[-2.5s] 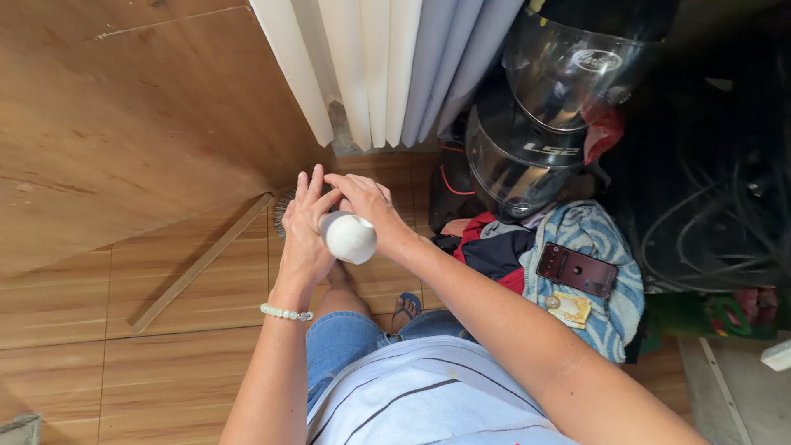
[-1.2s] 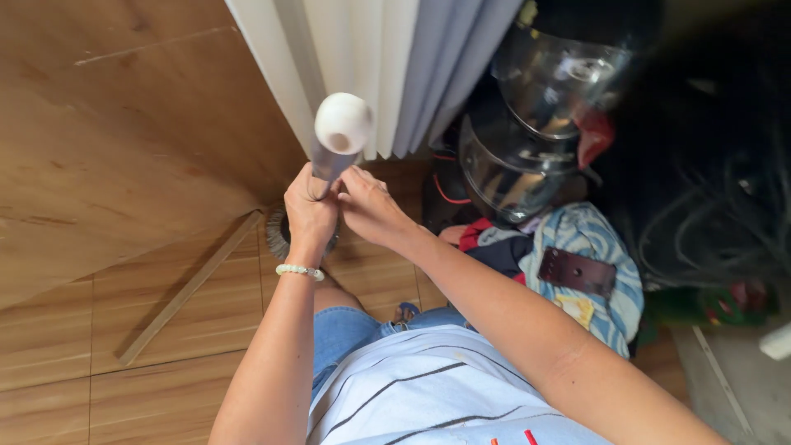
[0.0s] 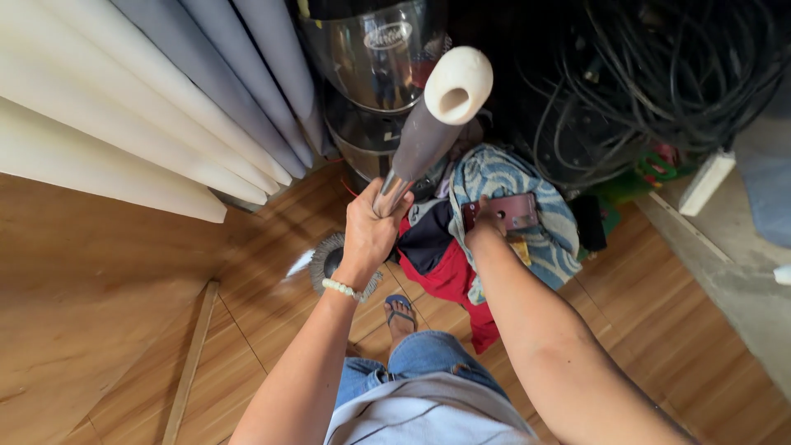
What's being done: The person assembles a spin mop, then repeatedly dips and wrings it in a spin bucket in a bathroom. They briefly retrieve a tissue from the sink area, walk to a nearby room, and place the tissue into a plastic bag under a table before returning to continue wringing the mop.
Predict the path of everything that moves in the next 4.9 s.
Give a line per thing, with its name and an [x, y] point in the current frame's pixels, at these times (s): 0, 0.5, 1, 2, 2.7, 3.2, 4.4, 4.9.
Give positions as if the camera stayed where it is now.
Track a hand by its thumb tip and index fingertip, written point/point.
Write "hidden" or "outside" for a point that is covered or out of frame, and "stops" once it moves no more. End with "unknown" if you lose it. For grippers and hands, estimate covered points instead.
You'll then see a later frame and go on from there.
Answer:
spin mop with steel pole and grey grip: [386, 204] [370, 203] [347, 206] outside outside outside hidden hidden
smartphone: [504, 213] [506, 212] [505, 211] outside outside outside outside outside
left hand: [412, 193]/[402, 196] [396, 192]/[385, 198] [370, 203]/[361, 209] outside outside outside unknown
right hand: [487, 195]/[477, 205] [478, 188]/[468, 198] [474, 195]/[480, 207] outside/[15, 404] outside outside outside outside

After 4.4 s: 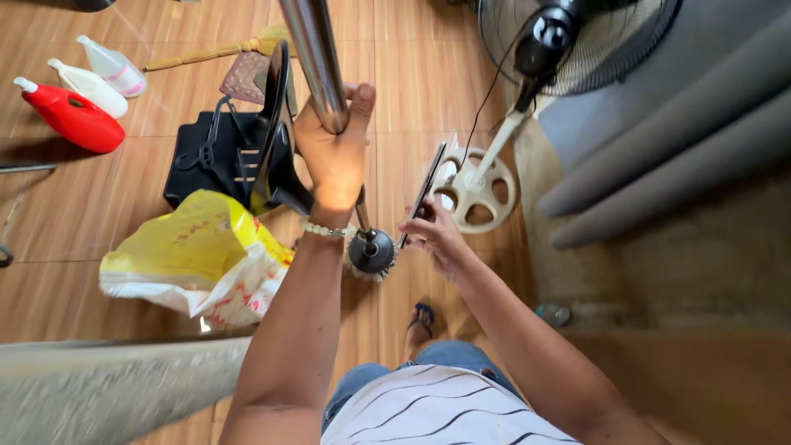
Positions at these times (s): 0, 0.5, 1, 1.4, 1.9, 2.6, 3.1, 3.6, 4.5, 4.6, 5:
spin mop with steel pole and grey grip: [335, 121] outside outside outside outside outside outside outside outside outside outside
smartphone: [424, 194] [408, 59] outside outside outside outside outside outside outside outside hidden
left hand: [368, 87]/[360, 99] outside outside outside outside outside outside outside outside outside outside
right hand: [404, 227]/[412, 205] [394, 87]/[399, 80] outside outside outside outside outside outside outside outside outside

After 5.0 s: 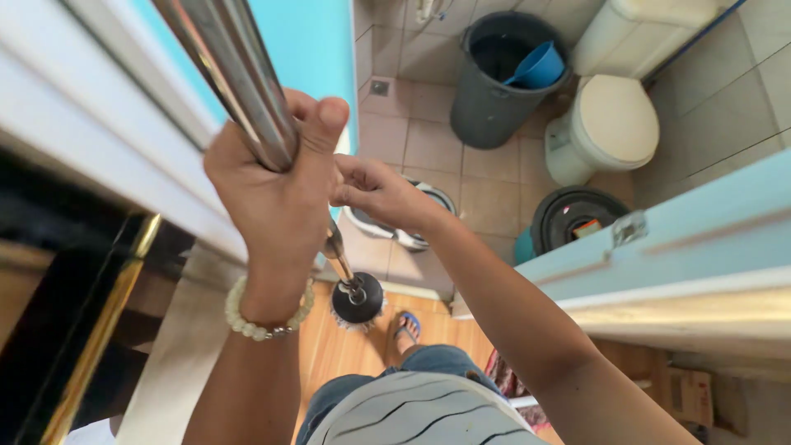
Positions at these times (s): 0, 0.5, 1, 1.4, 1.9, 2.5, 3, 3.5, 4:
spin mop with steel pole and grey grip: [279, 155] outside [365, 38] [397, 55] [396, 35] [408, 73] [411, 52] [394, 80] [379, 89]
left hand: [331, 98]/[322, 131] outside [394, 12]/[384, 28] [430, 24]/[420, 34] outside/[419, 10] [443, 27]/[429, 28] [440, 22]/[426, 22] [417, 54]/[411, 58] [405, 47]/[401, 54]
right hand: [324, 195]/[313, 190] [371, 76]/[364, 50] [365, 91]/[369, 71] [379, 96]/[384, 90] [377, 63]/[386, 48] [383, 101]/[388, 91] [388, 107]/[397, 101] [382, 149]/[386, 139] [381, 178]/[378, 169]

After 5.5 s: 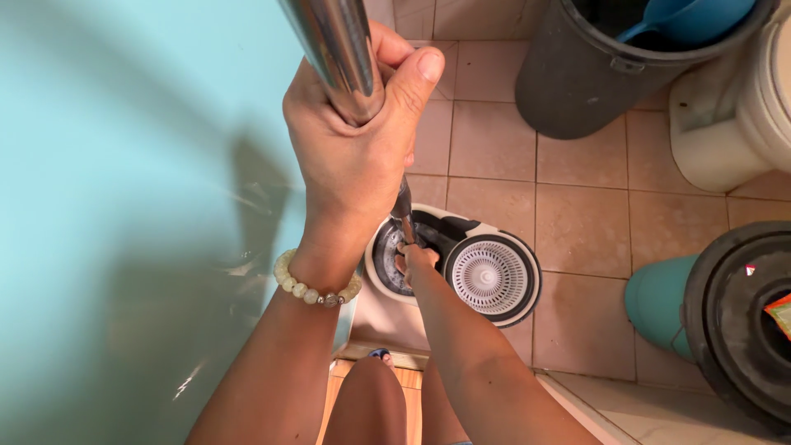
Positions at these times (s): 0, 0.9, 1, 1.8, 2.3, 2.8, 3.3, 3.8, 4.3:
spin mop with steel pole and grey grip: [358, 109] [407, 141] [411, 139] [408, 107] [455, 120] hidden hidden [475, 316] hidden
left hand: [440, 49]/[423, 88] [470, 92]/[446, 101] [478, 98]/[452, 110] [462, 67]/[436, 73] [628, 13]/[551, 74] unknown
right hand: [400, 246]/[419, 251] [400, 232]/[410, 194] [397, 222]/[411, 185] [404, 306]/[419, 276] [404, 174]/[417, 152] unknown

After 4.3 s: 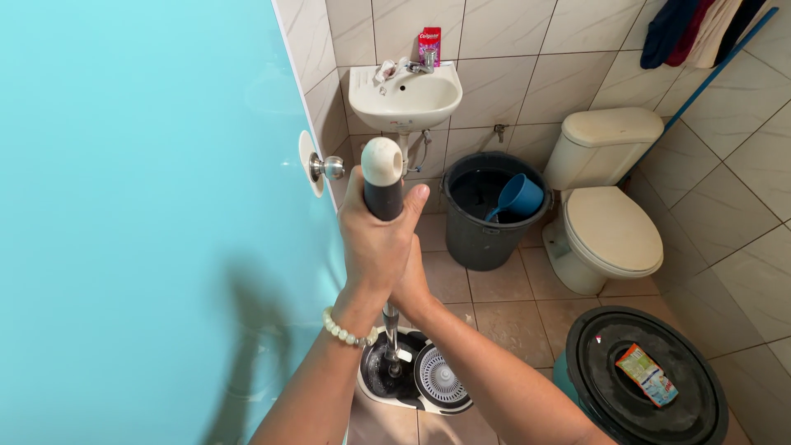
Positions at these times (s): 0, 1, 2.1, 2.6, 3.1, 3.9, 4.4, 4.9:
spin mop with steel pole and grey grip: [387, 253] [370, 262] [366, 242] [359, 260] [364, 260] [363, 269] [346, 274] [354, 264]
crumpled white-pink tissue: [386, 72] [386, 72] [386, 72] [386, 72] [379, 77] [394, 158] [394, 246] [391, 261]
left hand: [424, 191]/[393, 192] [380, 175]/[363, 173] [396, 160]/[384, 168] [391, 172]/[379, 181] [392, 170]/[380, 177] [386, 193]/[372, 202] [333, 204]/[308, 200] [387, 252]/[377, 235]
right hand: [361, 247]/[367, 236] [355, 242]/[357, 222] [385, 82]/[377, 76] [394, 88]/[381, 66] [387, 74]/[375, 71] [407, 158]/[402, 154] [406, 246]/[398, 236] [402, 261]/[392, 253]

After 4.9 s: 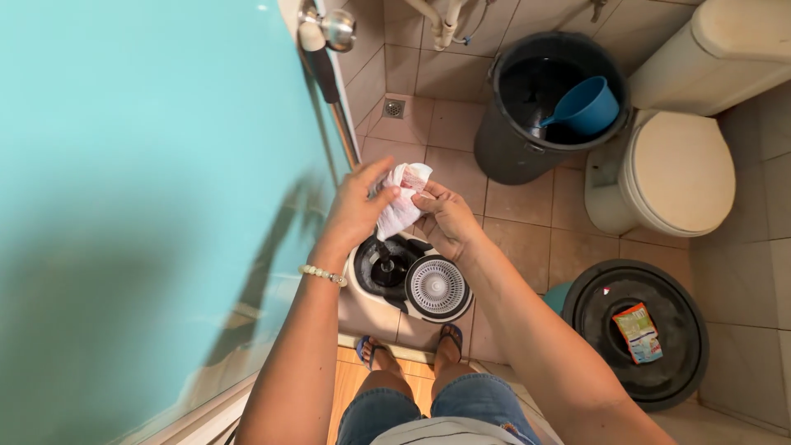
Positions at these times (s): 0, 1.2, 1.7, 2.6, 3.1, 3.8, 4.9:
crumpled white-pink tissue: [402, 198] outside outside outside outside hidden hidden
left hand: [398, 187]/[390, 159] outside outside outside outside unknown
right hand: [417, 196]/[407, 180] outside outside outside outside outside unknown

